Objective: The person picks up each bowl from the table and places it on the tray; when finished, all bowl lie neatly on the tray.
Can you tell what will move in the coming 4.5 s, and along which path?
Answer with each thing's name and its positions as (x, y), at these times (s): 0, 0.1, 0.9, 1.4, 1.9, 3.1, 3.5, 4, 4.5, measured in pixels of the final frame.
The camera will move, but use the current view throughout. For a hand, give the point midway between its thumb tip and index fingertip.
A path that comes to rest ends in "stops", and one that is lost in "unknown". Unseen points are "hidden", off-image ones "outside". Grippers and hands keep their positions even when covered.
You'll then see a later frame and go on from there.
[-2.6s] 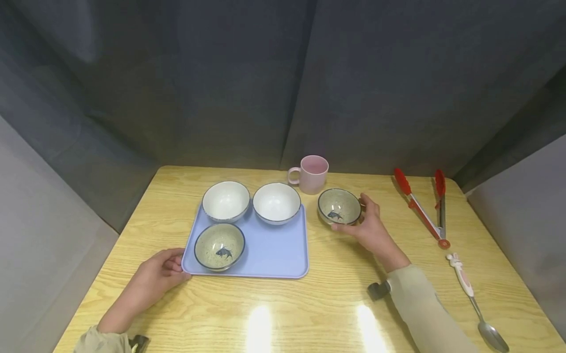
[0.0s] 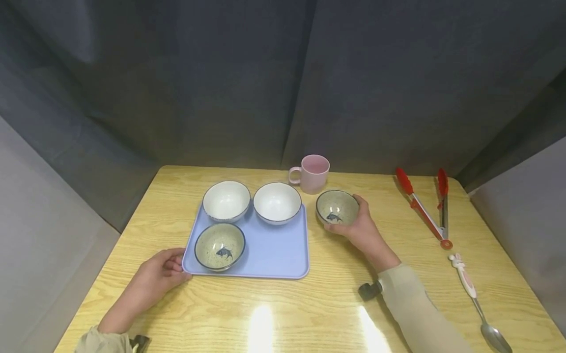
gray-green bowl with blue fish pattern: (337, 210) (337, 211) (325, 222) (311, 231) (296, 240) (275, 248) stops

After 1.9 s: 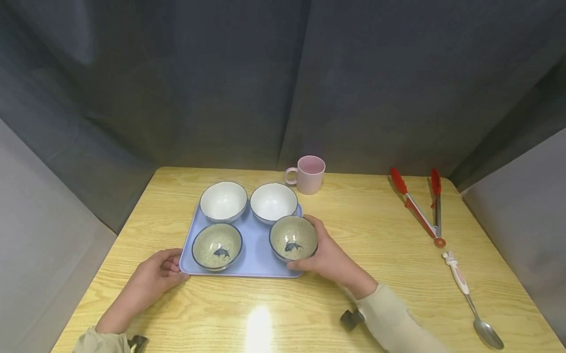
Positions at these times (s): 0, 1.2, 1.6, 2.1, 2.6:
gray-green bowl with blue fish pattern: (293, 239) (272, 247) stops
right hand: (304, 237) (284, 246) stops

